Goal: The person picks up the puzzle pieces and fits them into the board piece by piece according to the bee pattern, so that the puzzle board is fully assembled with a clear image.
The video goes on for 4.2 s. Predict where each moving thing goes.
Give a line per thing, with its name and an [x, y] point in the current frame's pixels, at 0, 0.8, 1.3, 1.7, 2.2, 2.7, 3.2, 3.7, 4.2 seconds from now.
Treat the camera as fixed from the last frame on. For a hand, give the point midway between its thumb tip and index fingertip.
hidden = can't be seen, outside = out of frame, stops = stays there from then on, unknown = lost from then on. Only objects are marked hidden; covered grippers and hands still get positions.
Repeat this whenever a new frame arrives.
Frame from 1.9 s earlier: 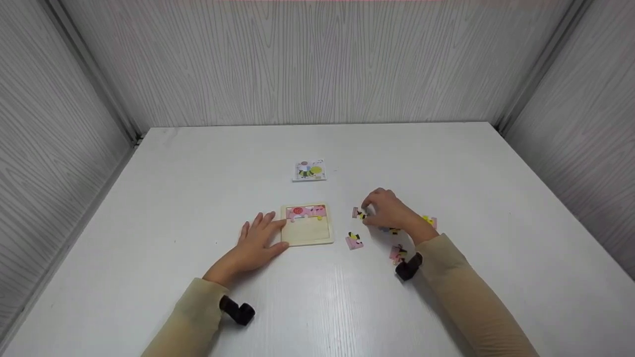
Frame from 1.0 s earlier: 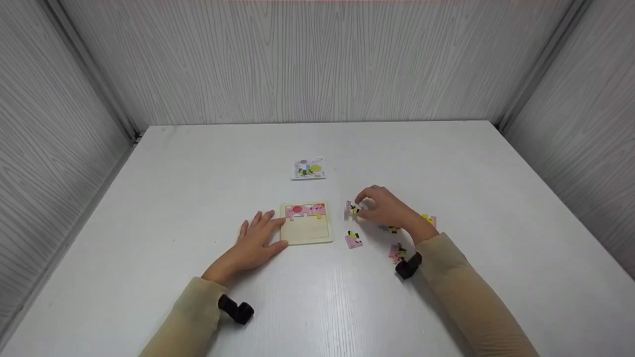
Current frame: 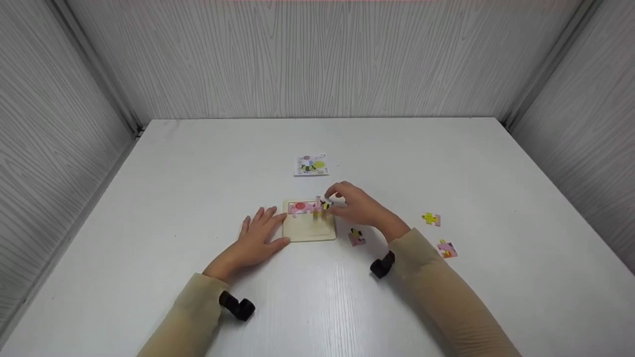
pink puzzle piece with white wing and bee tail: [323, 203] [299, 215] [297, 218] stops
right hand: [322, 199] [301, 211] [297, 214] stops

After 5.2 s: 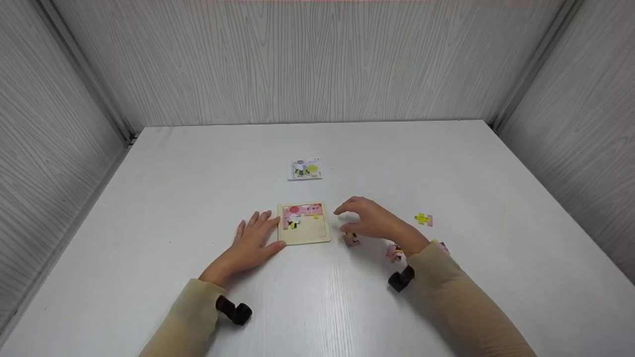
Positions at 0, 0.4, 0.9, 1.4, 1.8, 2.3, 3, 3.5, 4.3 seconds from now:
puzzle piece with blue wing and stripes: hidden hidden [386, 224] [386, 226] [386, 226] [386, 225] [369, 220] [348, 217] [317, 212]
right hand: [334, 218] [357, 216] [378, 220] [386, 222] [385, 224] [386, 221] [368, 217] [348, 215] [317, 211]

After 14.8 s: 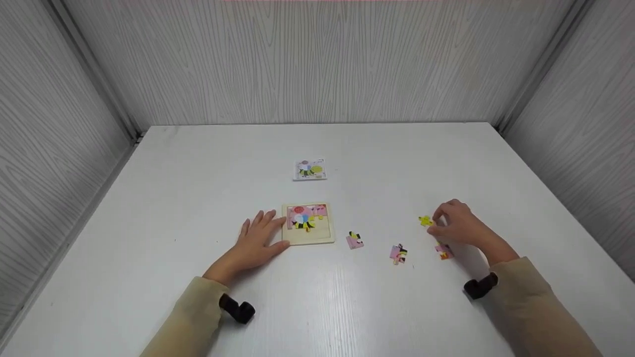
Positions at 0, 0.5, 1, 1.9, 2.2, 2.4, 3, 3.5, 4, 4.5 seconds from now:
puzzle piece with yellow bee face: [428, 221] [429, 219] [413, 211] [352, 211] [337, 209] [327, 211] [319, 220] stops
right hand: [427, 221] [429, 218] [411, 208] [351, 208] [335, 207] [327, 207] [321, 216] [320, 217] [317, 218] [315, 218]

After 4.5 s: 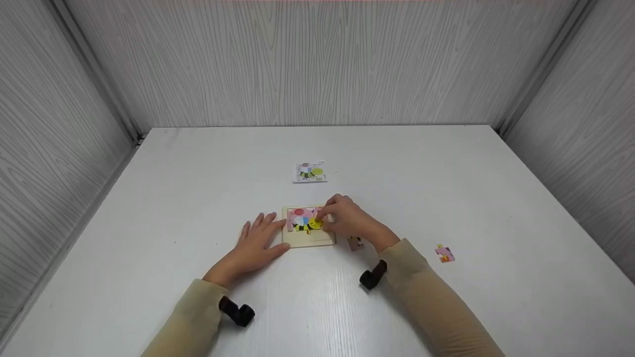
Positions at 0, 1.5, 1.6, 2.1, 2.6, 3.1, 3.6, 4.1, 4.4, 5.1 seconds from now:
pink corner puzzle piece with bee stripes: [355, 243] [355, 243] [355, 243] [355, 243] [355, 243] [354, 243] [353, 242] [343, 239] [335, 236] [308, 234]
right hand: [315, 221] [319, 215] [323, 216] [344, 221] [354, 235] [355, 241] [352, 240] [343, 235] [334, 233] [307, 231]

